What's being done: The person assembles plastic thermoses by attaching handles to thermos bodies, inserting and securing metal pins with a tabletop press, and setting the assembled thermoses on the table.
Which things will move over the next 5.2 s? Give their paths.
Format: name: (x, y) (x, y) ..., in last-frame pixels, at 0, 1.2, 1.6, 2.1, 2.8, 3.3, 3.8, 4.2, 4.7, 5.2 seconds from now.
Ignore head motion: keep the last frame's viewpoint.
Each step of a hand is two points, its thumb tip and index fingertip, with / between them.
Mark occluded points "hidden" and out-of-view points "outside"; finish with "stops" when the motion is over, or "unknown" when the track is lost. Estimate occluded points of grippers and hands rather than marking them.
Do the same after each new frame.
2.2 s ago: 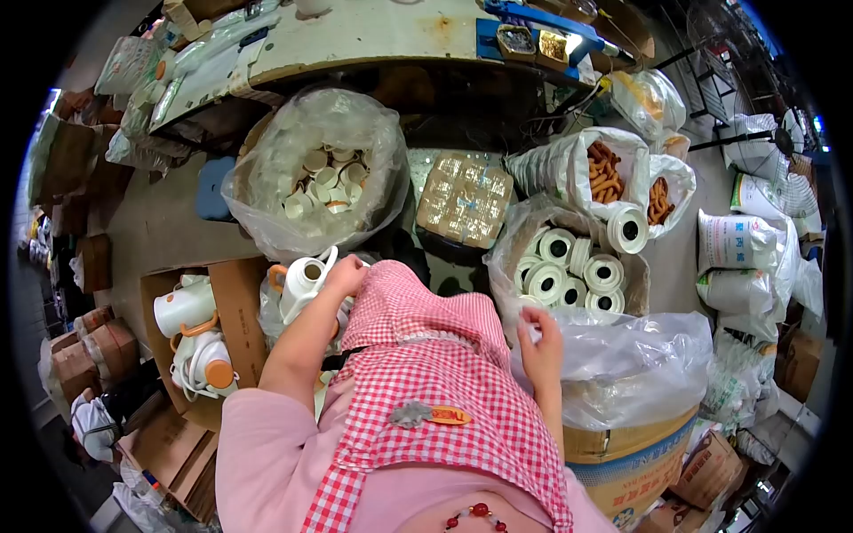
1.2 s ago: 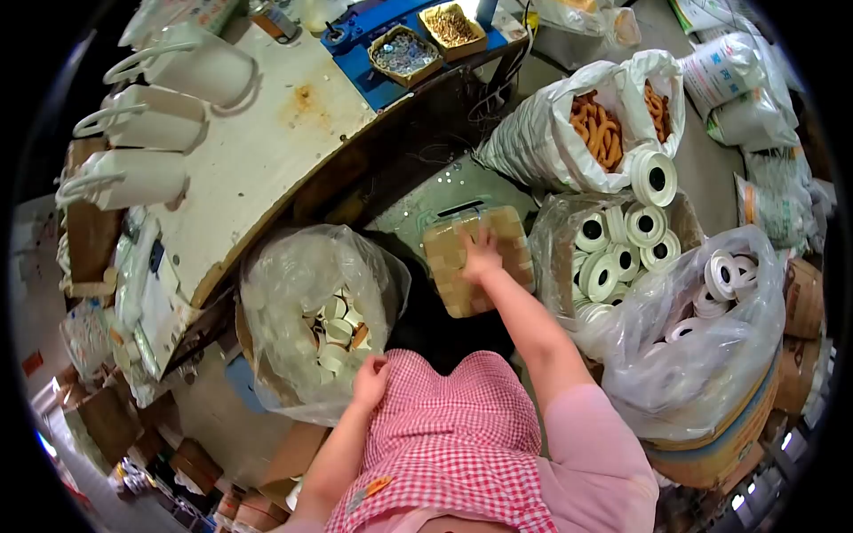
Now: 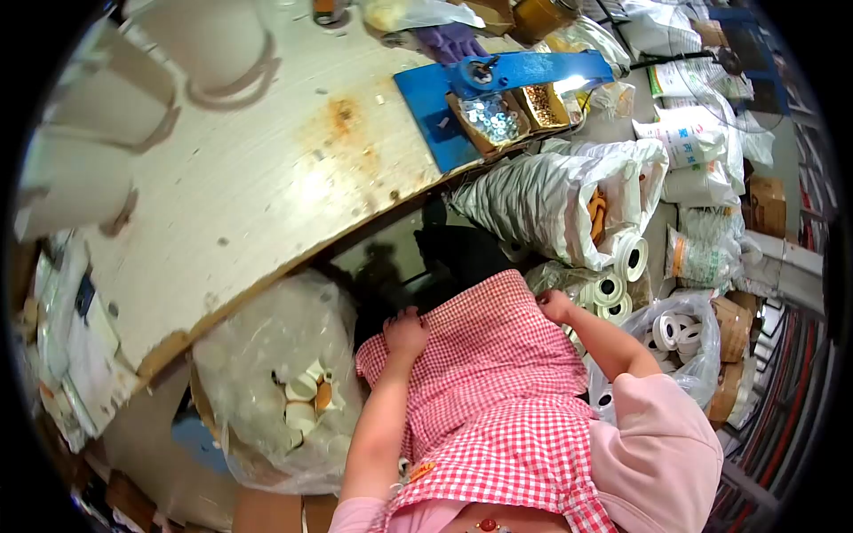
white plastic thermos body: (211, 37) (211, 37) (211, 37) (211, 37) (211, 37) (211, 37) (193, 13) (323, 309) (428, 294) (424, 288)
left hand: (424, 322)/(412, 310) (433, 236)/(426, 241) (458, 290)/(450, 291) (459, 284)/(451, 283) (462, 268)/(452, 268) (358, 206)/(317, 183) unknown
right hand: (532, 306)/(537, 299) (520, 225)/(530, 214) (527, 222)/(533, 214) (520, 250)/(534, 231) (510, 223)/(519, 202) (505, 253)/(516, 228) (479, 272)/(479, 244) (456, 298)/(455, 224) (502, 263)/(500, 238) (453, 335)/(425, 312)

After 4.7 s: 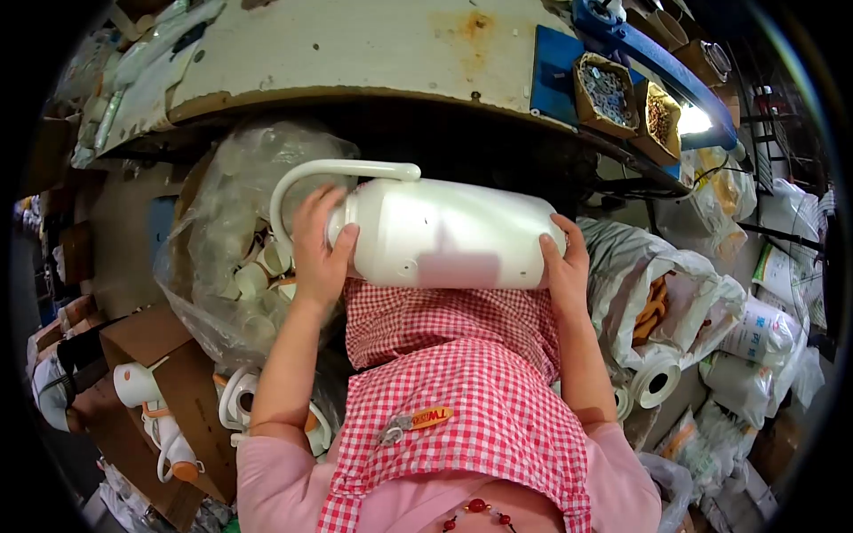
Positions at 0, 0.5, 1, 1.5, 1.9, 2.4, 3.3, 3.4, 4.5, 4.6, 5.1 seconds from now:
white plastic thermos body: (446, 236) (450, 228) (455, 230) (454, 238) (444, 233) (376, 221) (402, 237) (403, 230) (423, 240) (425, 242) (434, 246)
left hand: (350, 222)/(341, 196) (356, 197)/(352, 181) (361, 199)/(356, 185) (361, 210)/(357, 189) (339, 206)/(339, 194) (290, 108)/(305, 112) (398, 103)/(414, 111) (406, 103)/(421, 110) (339, 195)/(358, 201) (335, 194)/(356, 198) (339, 188)/(362, 192)
right hand: (540, 236)/(554, 215) (436, 249)/(426, 189) (437, 225)/(435, 177) (430, 253)/(439, 183) (483, 253)/(494, 209) (634, 226)/(626, 216) (467, 267)/(486, 186) (475, 266)/(494, 193) (672, 127)/(668, 120) (652, 126)/(649, 122) (646, 127)/(647, 123)

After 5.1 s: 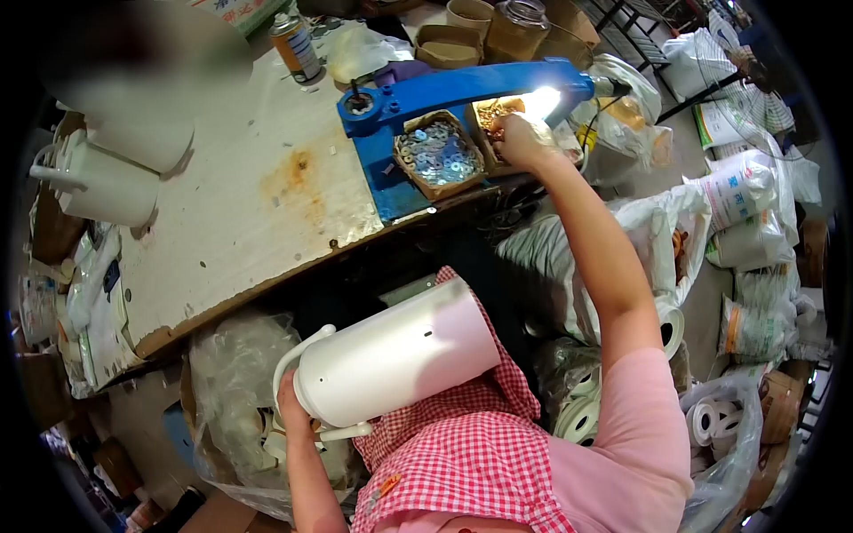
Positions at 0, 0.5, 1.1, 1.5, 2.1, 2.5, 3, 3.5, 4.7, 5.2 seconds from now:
white plastic thermos body: (397, 353) (397, 349) (401, 338) (400, 341) (398, 335) (398, 332) (402, 332) (387, 336) (338, 313) (339, 305)
small brass pin: hidden hidden (495, 121) (356, 79) (347, 88) (354, 87) (353, 90) (357, 84) (357, 84) hidden
small metal washer: hidden hidden hidden hidden hidden hidden hidden (444, 164) (347, 75) (345, 78)
left hand: (287, 375)/(305, 366) (302, 366)/(313, 359) (294, 367)/(309, 357) (294, 375)/(310, 364) (295, 374)/(310, 361) (294, 371)/(309, 360) (297, 371)/(313, 360) (292, 378)/(305, 363) (271, 386)/(280, 368) (262, 382)/(271, 362)
right hand: (498, 144)/(497, 137) (490, 147)/(500, 141) (496, 127)/(499, 121) (361, 84)/(356, 74) (349, 88)/(350, 80) (353, 83)/(353, 80) (347, 84)/(357, 82) (444, 173)/(441, 167) (364, 88)/(355, 76) (356, 84)/(361, 74)

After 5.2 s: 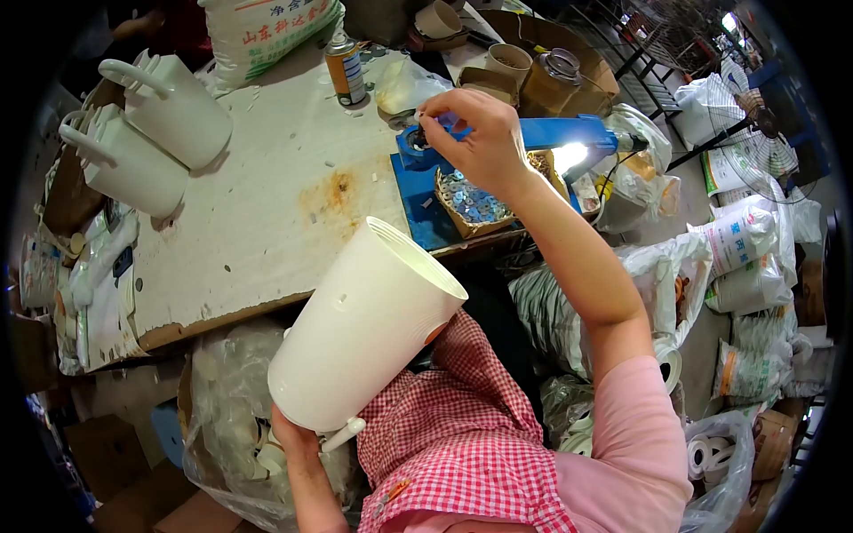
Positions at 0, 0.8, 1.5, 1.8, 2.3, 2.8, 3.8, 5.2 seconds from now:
white plastic thermos body: (363, 326) (313, 215) (458, 135) (465, 137) (472, 135) (509, 147) (467, 138) (501, 141)
orange plastic handle: hidden hidden hidden hidden hidden hidden (671, 324) (536, 412)
left hand: (278, 392)/(288, 373) (180, 283)/(200, 267) (316, 126)/(337, 131) (327, 129)/(343, 132) (338, 125)/(354, 131) (427, 126)/(418, 81) (419, 119)/(407, 91) (452, 137)/(426, 95)
right hand: (427, 123)/(433, 115) (389, 171)/(384, 162) (554, 141)/(559, 123) (567, 142)/(568, 124) (570, 138)/(570, 120) (564, 145)/(561, 136) (660, 321)/(656, 325) (551, 411)/(552, 396)

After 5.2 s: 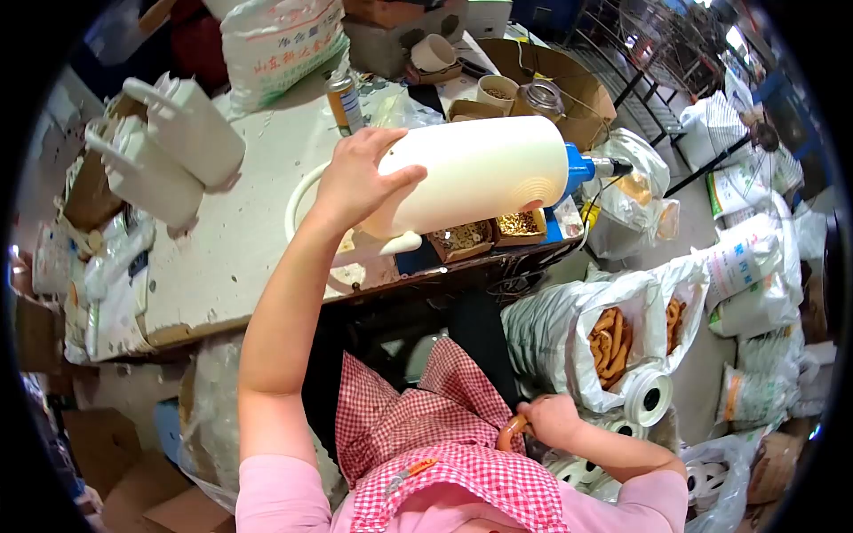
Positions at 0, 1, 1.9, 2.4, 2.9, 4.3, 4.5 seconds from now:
white plastic thermos body: (464, 173) (409, 198) (406, 199) (416, 194) (417, 192) hidden (445, 193)
orange plastic handle: (510, 430) (454, 152) (427, 140) (395, 134) (397, 131) hidden (426, 135)
left hand: (417, 172)/(398, 134) (402, 186)/(385, 146) (401, 187)/(383, 146) (403, 184)/(384, 142) (405, 180)/(384, 141) unknown
right hand: (525, 430)/(528, 415) (397, 129)/(414, 137) (392, 148)/(409, 136) (388, 153)/(390, 131) (392, 152)/(396, 131) unknown

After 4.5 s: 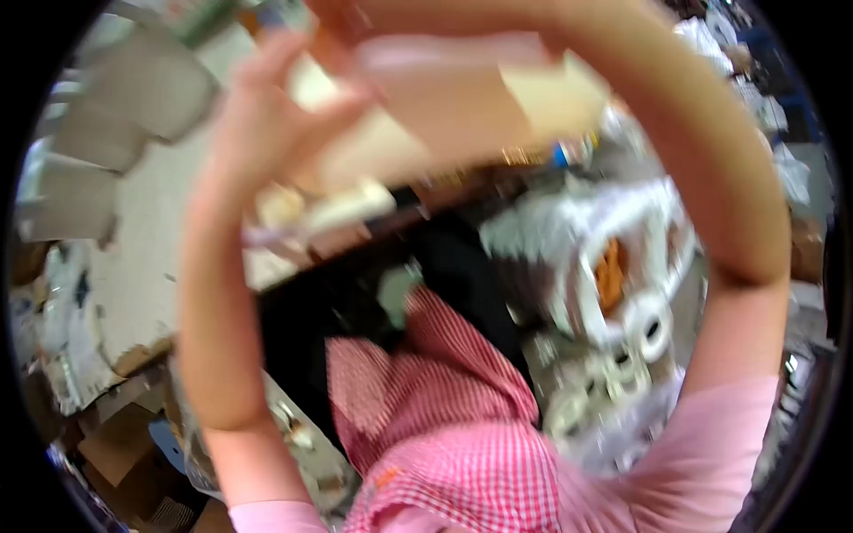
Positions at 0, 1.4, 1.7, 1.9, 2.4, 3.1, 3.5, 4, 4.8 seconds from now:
white plastic thermos body: (433, 113) (439, 78) (458, 70) (469, 76) (316, 89) (285, 306) (297, 305) (293, 310) (285, 315)
orange plastic handle: (400, 20) outside outside outside outside (166, 307) (176, 312) (203, 317) (207, 325)
small brass pin: hidden hidden hidden hidden hidden hidden (496, 129) (423, 68) (326, 68)
left hand: (360, 98)/(339, 35) (403, 68)/(358, 19) outside outside (162, 69)/(184, 50) (165, 360)/(165, 368) (165, 357)/(162, 362) (189, 369)/(171, 364) (190, 373)/(171, 368)
right hand: (357, 20)/(377, 9) (351, 36)/outside (548, 56)/(582, 41) (554, 38)/(575, 29) (555, 176)/(574, 162) (512, 132)/(505, 131) (506, 132)/(503, 125) (424, 82)/(436, 59) (338, 60)/(330, 51)

